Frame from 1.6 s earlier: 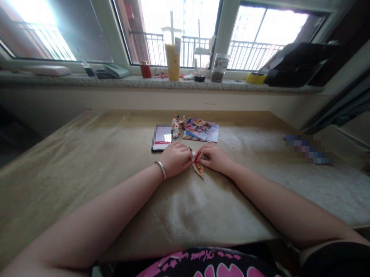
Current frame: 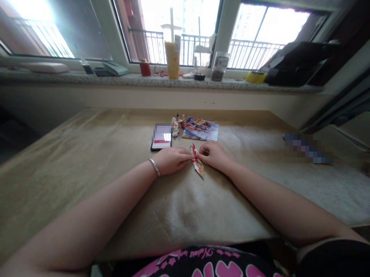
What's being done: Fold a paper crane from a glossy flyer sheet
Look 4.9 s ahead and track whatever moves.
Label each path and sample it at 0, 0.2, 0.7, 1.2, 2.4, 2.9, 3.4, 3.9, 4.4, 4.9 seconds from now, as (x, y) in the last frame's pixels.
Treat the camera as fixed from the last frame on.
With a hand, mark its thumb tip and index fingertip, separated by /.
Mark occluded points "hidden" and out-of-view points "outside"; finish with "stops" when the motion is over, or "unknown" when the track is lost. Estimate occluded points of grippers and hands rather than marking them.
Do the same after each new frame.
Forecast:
right hand: (197, 155)/(200, 156) (197, 155)/(197, 150) (198, 155)/(196, 154) (198, 155)/(196, 155) (207, 158)/(199, 162) (204, 159)/(197, 160) (198, 161)/(198, 159) (195, 161)/(195, 159) (197, 160)/(198, 158) (200, 161)/(199, 160)

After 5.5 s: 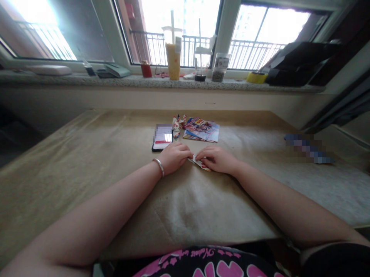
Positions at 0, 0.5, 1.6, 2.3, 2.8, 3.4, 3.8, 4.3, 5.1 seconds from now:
partly folded red and white paper crane: (197, 162) (195, 160) (194, 156) stops
left hand: (187, 156)/(192, 159) (189, 160)/(193, 161) (193, 162)/(191, 160) (189, 159)/(188, 160) (190, 160)/(190, 161) (191, 157)/(188, 159) (191, 157)/(188, 159) (192, 156)/(187, 157) (190, 159)/(192, 157)
right hand: (203, 160)/(196, 163) (201, 159)/(198, 159) (201, 158)/(197, 160) (199, 159)/(198, 161) (198, 160)/(197, 163) (197, 157)/(200, 160) stops

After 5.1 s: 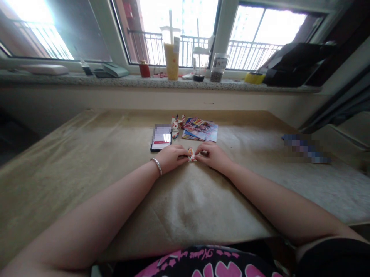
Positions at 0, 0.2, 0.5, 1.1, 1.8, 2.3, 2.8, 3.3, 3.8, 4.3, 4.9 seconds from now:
right hand: (196, 157)/(196, 156) (195, 160)/(195, 160) (195, 160)/(194, 161) (199, 160)/(196, 163) (198, 162)/(196, 164) (197, 161)/(194, 160) (195, 163)/(195, 159) (196, 160)/(197, 161) (197, 156)/(197, 158) (195, 158)/(195, 156) (198, 161)/(196, 160)

